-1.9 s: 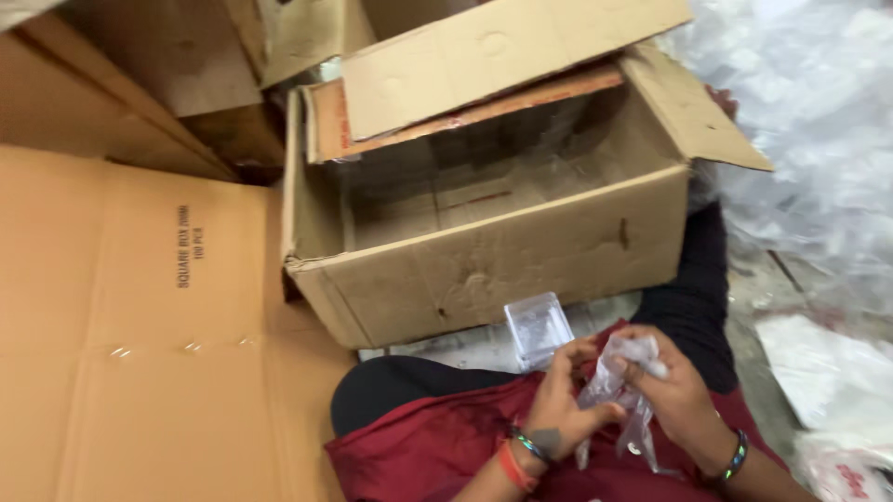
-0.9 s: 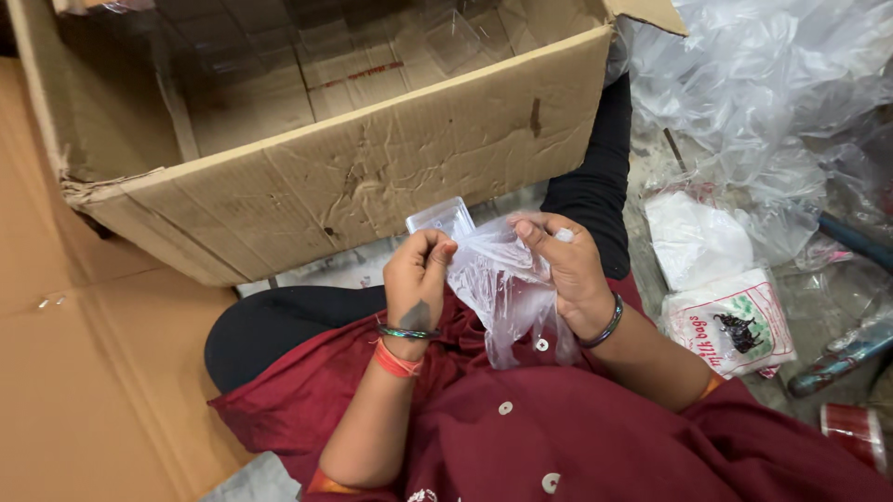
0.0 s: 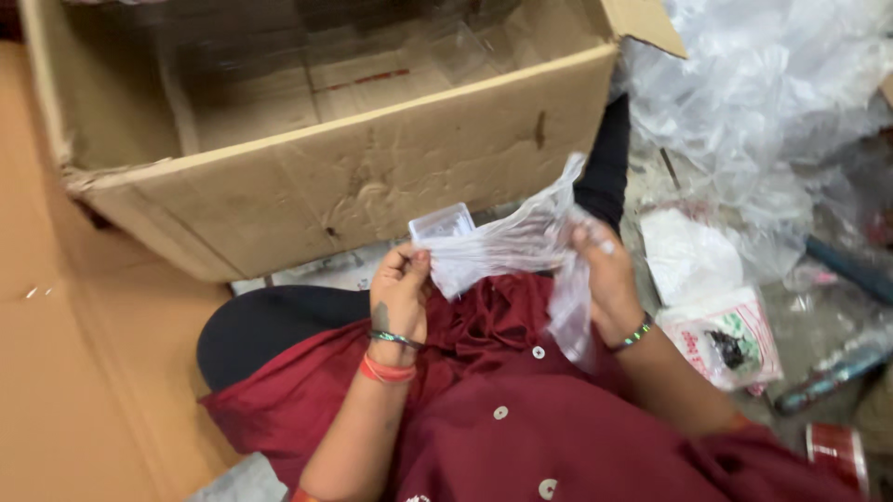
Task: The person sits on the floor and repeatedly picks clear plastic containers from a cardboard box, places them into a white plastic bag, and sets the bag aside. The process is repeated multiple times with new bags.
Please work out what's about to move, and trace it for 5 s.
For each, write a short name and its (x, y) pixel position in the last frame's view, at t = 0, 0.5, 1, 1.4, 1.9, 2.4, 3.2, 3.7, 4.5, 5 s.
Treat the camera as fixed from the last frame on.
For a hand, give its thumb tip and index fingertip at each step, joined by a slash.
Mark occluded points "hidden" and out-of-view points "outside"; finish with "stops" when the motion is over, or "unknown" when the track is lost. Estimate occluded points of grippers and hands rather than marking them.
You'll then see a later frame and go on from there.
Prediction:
crumpled translucent plastic bag: (530, 248) (493, 295) (536, 311) (484, 307) (428, 297) (402, 326) (391, 282) (521, 257) (519, 271) (491, 272)
left hand: (425, 257)/(426, 252) (458, 262)/(451, 241) (445, 250)/(449, 256) (429, 244)/(433, 257) (374, 261)/(369, 249) (344, 264)/(337, 238) (359, 262)/(357, 252) (429, 260)/(430, 234) (494, 263)/(506, 241) (441, 260)/(438, 253)
right hand: (578, 228)/(567, 217) (494, 264)/(477, 243) (530, 245)/(496, 239) (476, 249)/(470, 254) (444, 240)/(450, 229) (425, 269)/(410, 235) (430, 250)/(421, 233) (545, 250)/(539, 224) (542, 241)/(511, 211) (525, 274)/(546, 221)

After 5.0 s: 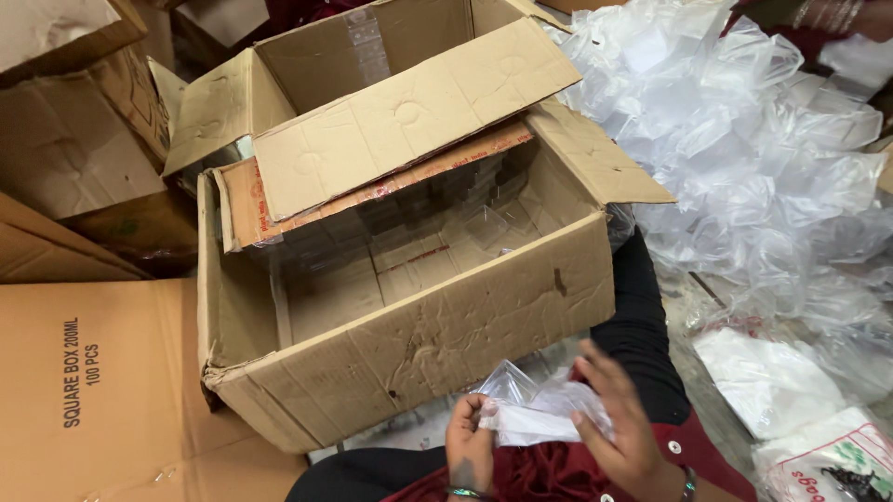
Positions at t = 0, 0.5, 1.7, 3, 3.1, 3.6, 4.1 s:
crumpled translucent plastic bag: (547, 417) (570, 446) (565, 439) (559, 478) (556, 478) (540, 461) (501, 446)
left hand: (498, 409)/(495, 402) (511, 417)/(504, 426) (514, 407)/(505, 398) (490, 407)/(483, 396) (523, 430)/(500, 393) (504, 422)/(500, 427) (441, 387)/(451, 397)
right hand: (577, 416)/(584, 361) (556, 408)/(539, 406) (553, 375)/(541, 375) (539, 429)/(535, 413) (540, 423)/(535, 413) (534, 424)/(521, 415) (523, 410)/(522, 420)

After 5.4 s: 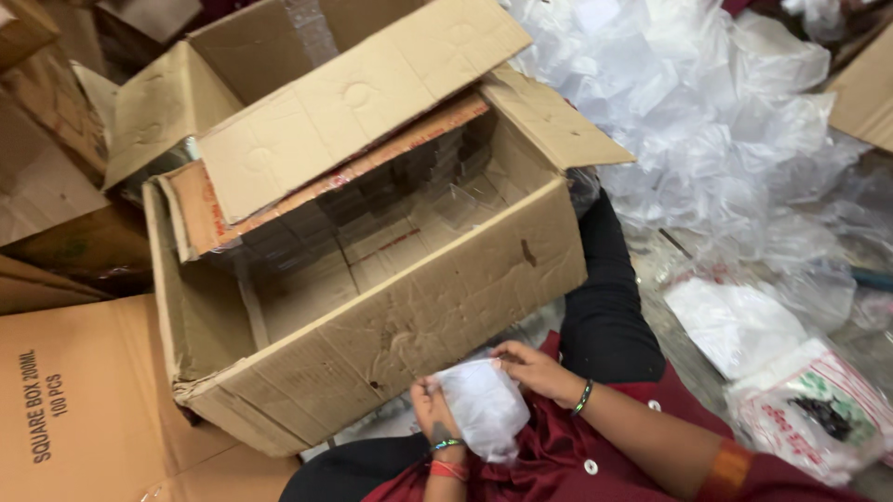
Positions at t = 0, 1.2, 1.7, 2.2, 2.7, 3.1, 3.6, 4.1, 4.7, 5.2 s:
clear packet of white plastic bags: (733, 325) (733, 325) (733, 325) (736, 321) (629, 316) (624, 329) (617, 323) (583, 344) (621, 345) (631, 337)
left hand: (434, 375)/(436, 373) (390, 386)/(362, 382) (435, 390)/(396, 378) (486, 392)/(453, 371) (573, 418)/(583, 401) (579, 375)/(572, 356) (575, 366)/(573, 361) (510, 359)/(507, 354) (540, 362)/(556, 353) (575, 345)/(591, 335)
right hand: (499, 366)/(493, 357) (672, 357)/(676, 343) (738, 376)/(720, 351) (643, 283)/(666, 253) (598, 405)/(583, 376) (561, 441)/(547, 420) (596, 380)/(600, 351) (637, 334)/(633, 336) (678, 324)/(672, 319) (617, 374)/(629, 319)

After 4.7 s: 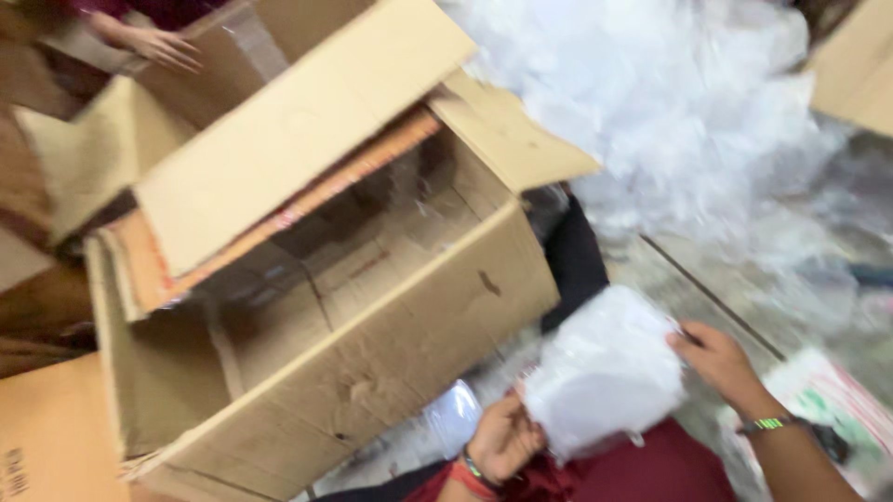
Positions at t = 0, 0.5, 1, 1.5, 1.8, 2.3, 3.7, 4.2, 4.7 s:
clear packet of white plastic bags: (607, 374) (614, 367) (614, 368) (617, 370) (610, 370) (693, 336) (710, 333) stops
small bunch of white plastic bags: hidden hidden hidden hidden hidden (537, 370) (481, 420) (595, 381) (594, 379)
left hand: (525, 393)/(542, 382) (560, 374)/(576, 361) (572, 399)/(584, 380) (566, 393)/(574, 392) (567, 386)/(579, 382) (503, 397)/(509, 368) (442, 390)/(442, 386) (607, 392)/(611, 380) (608, 382)/(606, 372)
right hand: (670, 339)/(665, 332) (604, 406)/(616, 341) (588, 412)/(597, 360) (610, 400)/(602, 360) (614, 402)/(602, 362) (714, 350)/(694, 333) (492, 366)/(485, 343) (664, 324)/(635, 326) (625, 346)/(616, 346)

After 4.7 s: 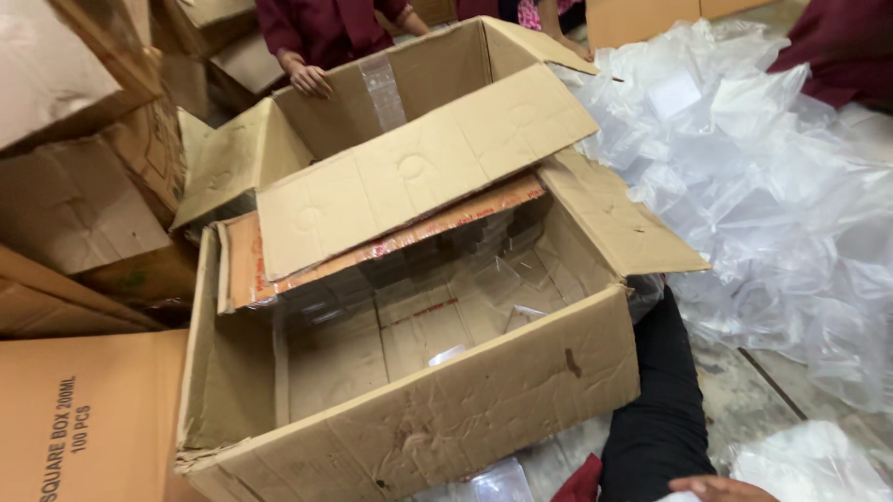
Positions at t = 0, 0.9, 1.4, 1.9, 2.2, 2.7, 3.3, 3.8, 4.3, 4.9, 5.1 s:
clear square plastic container: (500, 485) (500, 485) (500, 485) (500, 485) (500, 485) (500, 485) (498, 491) (497, 496) (500, 500) (681, 414) (748, 263)
small bunch of white plastic bags: outside (658, 496) (634, 499) outside outside outside outside outside outside outside (815, 401)
thin translucent plastic bag: hidden hidden hidden hidden hidden hidden hidden outside outside (675, 426) (744, 273)
left hand: outside/(683, 501) (658, 478)/(648, 470) (604, 477)/(598, 478) (494, 485)/(494, 479) outside outside (469, 474)/(462, 466) (465, 474)/(459, 455) (470, 484)/(468, 478) (483, 454)/(473, 419) (465, 410)/(469, 406)
right hand: (702, 472)/(687, 467) (660, 469)/(657, 459) (640, 483)/(635, 479) (590, 463)/(590, 492) outside outside (524, 466)/(522, 443) (523, 475)/(504, 452) (521, 482)/(517, 470) (705, 420)/(692, 418) (776, 260)/(757, 262)

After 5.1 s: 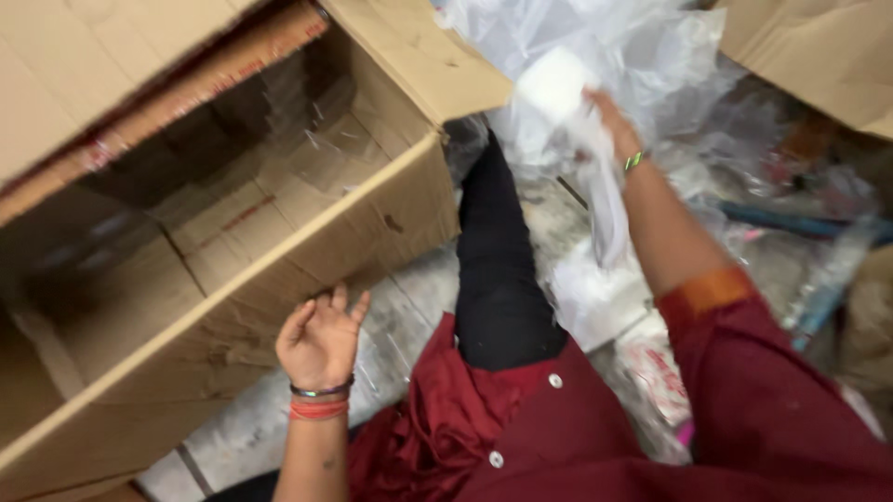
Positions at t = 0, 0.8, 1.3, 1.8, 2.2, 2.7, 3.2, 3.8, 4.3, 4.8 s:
clear square plastic container: hidden hidden hidden hidden hidden (385, 355) (377, 343) (397, 326) (521, 237) hidden
small bunch of white plastic bags: (606, 202) (433, 394) (413, 448) (419, 459) (432, 433) (457, 401) (427, 375) (489, 354) (616, 377) (577, 99)
thin translucent plastic bag: hidden hidden hidden hidden hidden (392, 396) (382, 357) (405, 328) (525, 252) hidden
open cardboard box of containers: (209, 258) (209, 258) (209, 258) (209, 258) (209, 258) (209, 258) (209, 258) (209, 258) (209, 258) (179, 274)
left hand: (305, 311)/(308, 307) (377, 352)/(375, 342) (328, 398)/(327, 395) (345, 390)/(348, 385) (353, 385)/(363, 390) (334, 364)/(341, 368) (353, 345)/(355, 332) (356, 329)/(362, 324) (314, 345)/(235, 334) (283, 331)/(217, 320)
right hand: (575, 75)/(561, 81) (411, 325)/(400, 322) (393, 352)/(388, 350) (391, 372)/(376, 366) (395, 356)/(392, 355) (407, 349)/(410, 346) (390, 322)/(370, 318) (409, 323)/(420, 331) (566, 260)/(548, 300) outside

